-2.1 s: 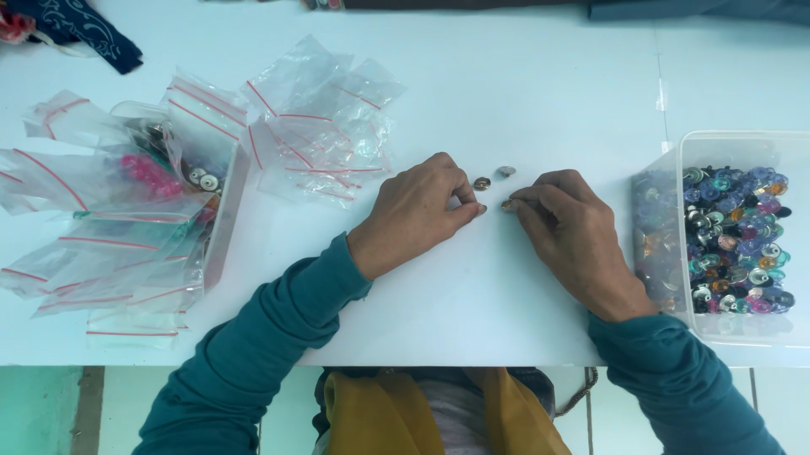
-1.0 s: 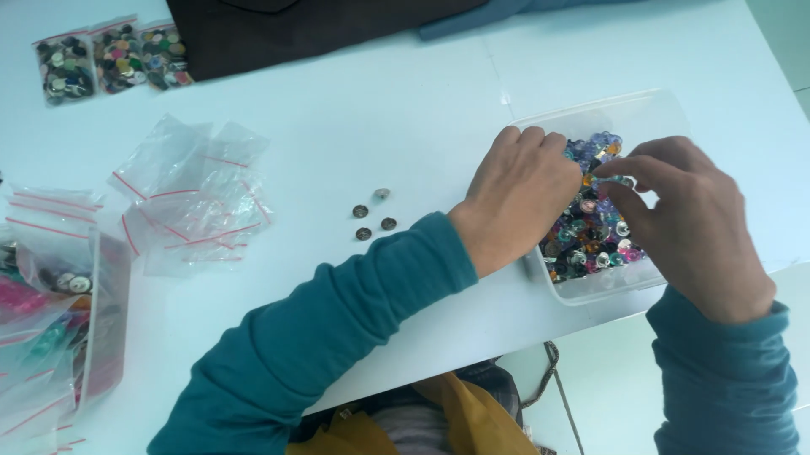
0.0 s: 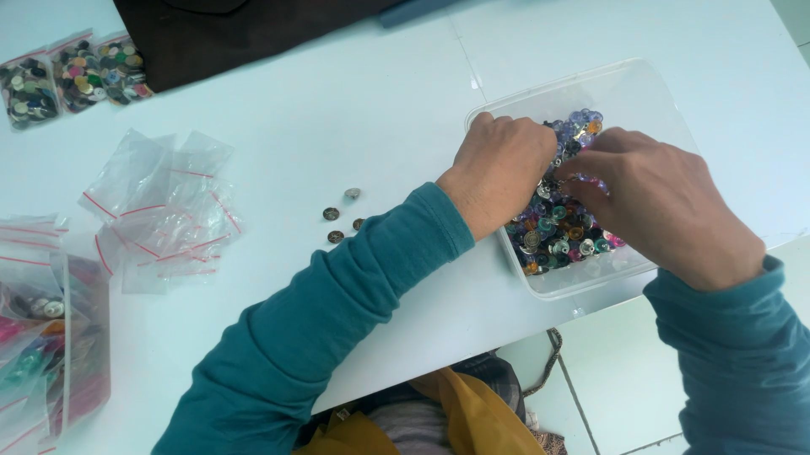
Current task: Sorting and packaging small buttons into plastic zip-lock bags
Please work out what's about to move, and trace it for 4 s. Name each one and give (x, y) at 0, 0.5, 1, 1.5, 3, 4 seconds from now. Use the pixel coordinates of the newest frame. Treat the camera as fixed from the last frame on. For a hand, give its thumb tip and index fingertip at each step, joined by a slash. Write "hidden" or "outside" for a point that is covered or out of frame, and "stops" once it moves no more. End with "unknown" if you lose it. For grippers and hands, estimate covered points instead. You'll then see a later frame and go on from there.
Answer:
dark bronze metal button: hidden hidden hidden hidden (414, 194) (337, 269)
left hand: (515, 162)/(534, 170) (519, 166)/(525, 180) (513, 159)/(524, 172) (508, 170)/(511, 173) (409, 192)/(407, 203) (336, 267)/(326, 275)
right hand: (574, 190)/(559, 173) (560, 196)/(537, 189) (555, 214)/(542, 199) (587, 167)/(573, 150) (527, 151)/(519, 140) (361, 263)/(356, 252)

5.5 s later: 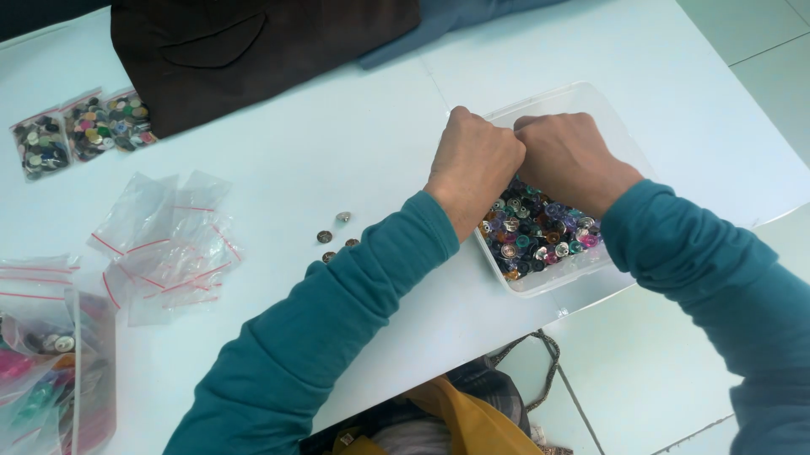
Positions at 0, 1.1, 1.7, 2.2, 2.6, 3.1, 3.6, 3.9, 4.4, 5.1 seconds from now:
shiny silver button: hidden (475, 214) (330, 304) (340, 300) stops
dark silver metal button: hidden (519, 181) (391, 282) (373, 285) (366, 281) stops
dark silver metal button: hidden hidden hidden hidden hidden hidden hidden hidden (530, 129) (368, 306)
left hand: (482, 160)/(478, 169) (467, 215)/(461, 221) (325, 319)/(328, 295) (338, 310)/(329, 287) (324, 307)/(318, 279) (459, 213)/(466, 221) (499, 202)/(511, 207) (502, 208)/(516, 209) (493, 197)/(483, 191) (330, 333)/(327, 329)
right hand: (527, 154)/(530, 156) (519, 189)/(518, 178) (366, 301)/(354, 286) (353, 299)/(341, 289) (366, 300)/(350, 288) (514, 177)/(512, 164) (525, 166)/(520, 168) (517, 161)/(525, 163) (529, 132)/(540, 123) (370, 313)/(368, 302)

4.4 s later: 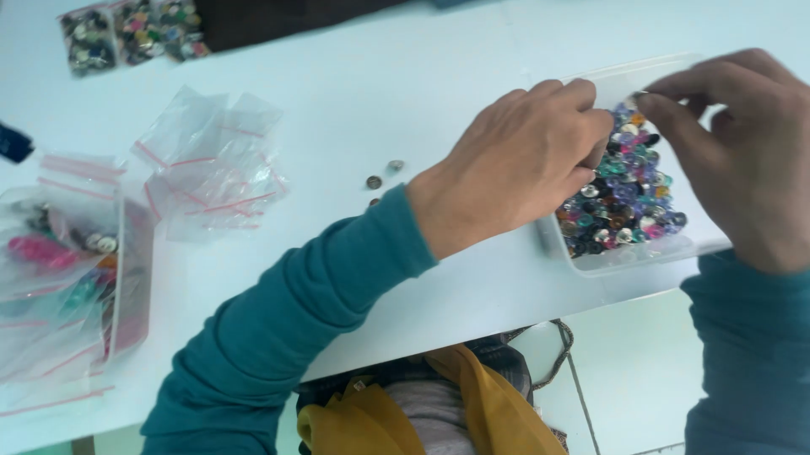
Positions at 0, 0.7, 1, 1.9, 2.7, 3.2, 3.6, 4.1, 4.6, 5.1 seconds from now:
small clear zip-lock bag: hidden hidden hidden (156, 138) (155, 156) (291, 186) (322, 170) (325, 180) (327, 187) (313, 181)
dark silver metal button: (638, 96) (419, 262) stops
left hand: (584, 166)/(580, 157) (376, 284)/(373, 279) (376, 282)/(369, 271) (250, 233)/(237, 211) (235, 234)/(236, 220) (302, 195)/(299, 170) (319, 170)/(299, 181) (335, 179)/(312, 203) (353, 218)/(323, 144) (339, 203)/(314, 154)
right hand: (639, 99)/(654, 91) (420, 270)/(419, 259) (416, 268)/(416, 253) (189, 159)/(182, 146) (183, 144)/(186, 138) (317, 195)/(309, 178) (347, 166)/(340, 147) (319, 219)/(317, 198) (341, 211)/(341, 215) (352, 182)/(347, 177)

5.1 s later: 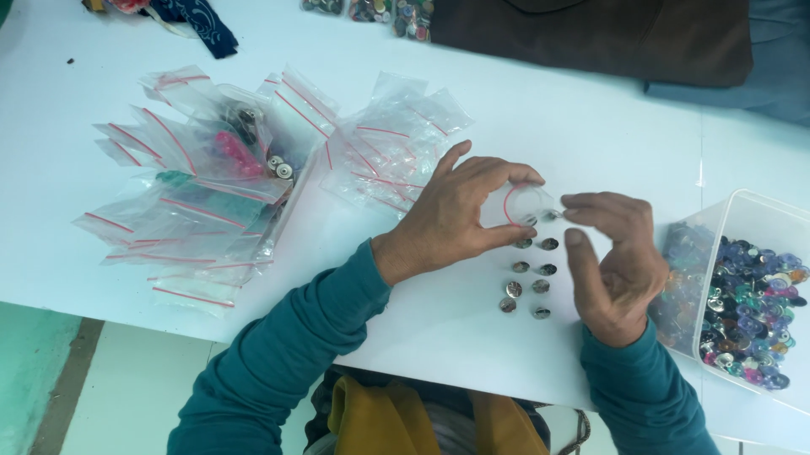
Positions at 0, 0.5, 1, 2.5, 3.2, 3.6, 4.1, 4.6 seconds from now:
dark bronze metal button: (523, 243) (523, 243) (523, 243) (523, 243) (529, 234) (543, 215) (542, 209) hidden
dark bronze metal button: (548, 244) (548, 244) (548, 244) (548, 244) (539, 235) (550, 217) (552, 217) hidden
right hand: (574, 227)/(573, 221) (540, 221)/(544, 198) (546, 222)/(538, 208) (565, 215)/(563, 202) (525, 237)/(526, 230) (543, 222)/(548, 205) (542, 223)/(546, 203) (552, 238)/(551, 222)

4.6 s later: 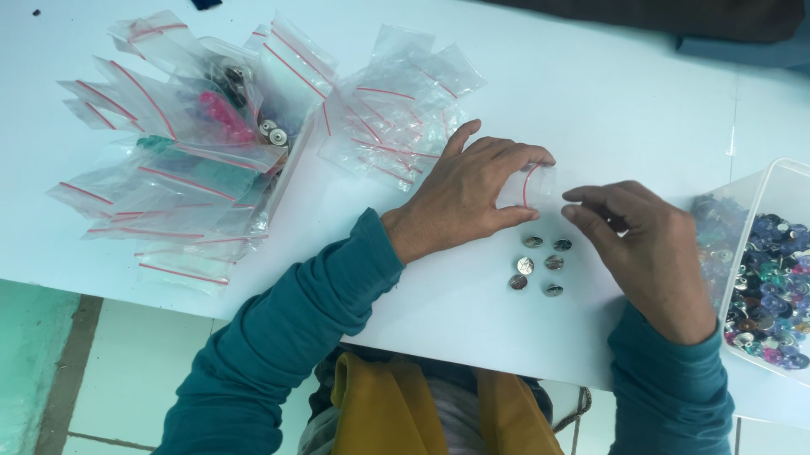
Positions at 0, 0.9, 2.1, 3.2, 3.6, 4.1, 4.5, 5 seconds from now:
small clear zip-lock bag: (529, 188) (528, 189) (535, 204) (537, 198) (533, 183) (531, 186) (532, 189) (532, 178)
dark bronze metal button: (532, 241) (553, 227) (545, 207) hidden hidden hidden hidden hidden
dark bronze metal button: (562, 245) (565, 227) (568, 208) hidden hidden hidden hidden hidden
dark silver metal button: (553, 262) (553, 262) (553, 262) (554, 278) (578, 179) (539, 172) hidden hidden
dark silver metal button: (552, 289) (552, 289) (552, 289) (565, 282) (593, 183) (583, 192) (550, 183) hidden
left hand: (535, 217)/(547, 164) (533, 216)/(544, 167) (545, 239)/(559, 180) (547, 234)/(560, 174) (556, 223)/(567, 158) (556, 225)/(564, 161) (558, 228)/(564, 168) (553, 215)/(560, 154)
right hand: (569, 212)/(568, 195) (553, 235)/(551, 216) (566, 217)/(572, 198) (553, 291)/(549, 269) (582, 192)/(583, 167) (568, 206)/(563, 177) (572, 196)/(567, 168) (539, 254)/(544, 222)

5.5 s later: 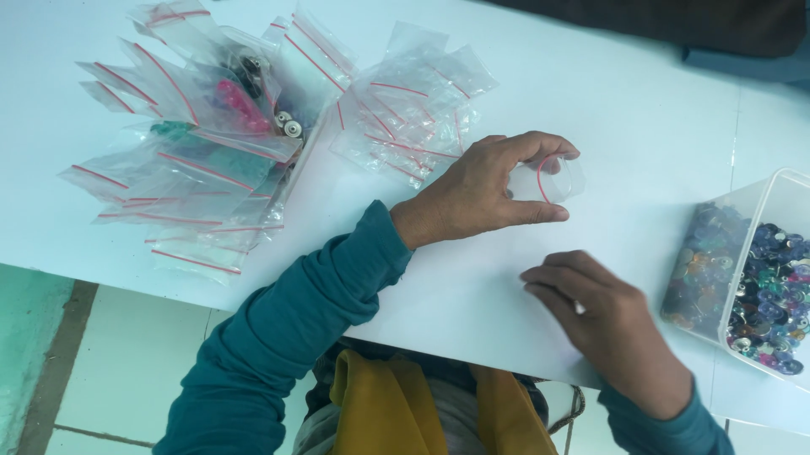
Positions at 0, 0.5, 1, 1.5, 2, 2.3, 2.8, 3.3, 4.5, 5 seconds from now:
small clear zip-lock bag: (547, 179) (543, 189) (544, 191) (536, 160) (536, 165) (570, 154) (578, 141) (566, 147) stops
shiny silver button: (526, 277) (572, 187) hidden hidden hidden hidden hidden hidden hidden hidden
dark bronze metal button: (528, 286) (577, 193) (577, 182) hidden hidden hidden hidden hidden hidden hidden
left hand: (564, 217)/(574, 158) (567, 225)/(576, 166) (567, 228)/(577, 165) (543, 149)/(569, 140) (534, 126)/(580, 140) (559, 191)/(568, 112) (551, 183)/(559, 135) (543, 171)/(553, 138) (547, 162)/(541, 166) (549, 167)/(541, 170)
right hand: (529, 294)/(522, 276) (576, 198)/(581, 183) (582, 187)/(586, 169) (575, 174)/(588, 125) (512, 211)/(525, 187) (538, 184)/(556, 149) (576, 165)/(606, 119) (563, 171)/(575, 139) (569, 167)/(562, 154) (566, 169)/(568, 189)

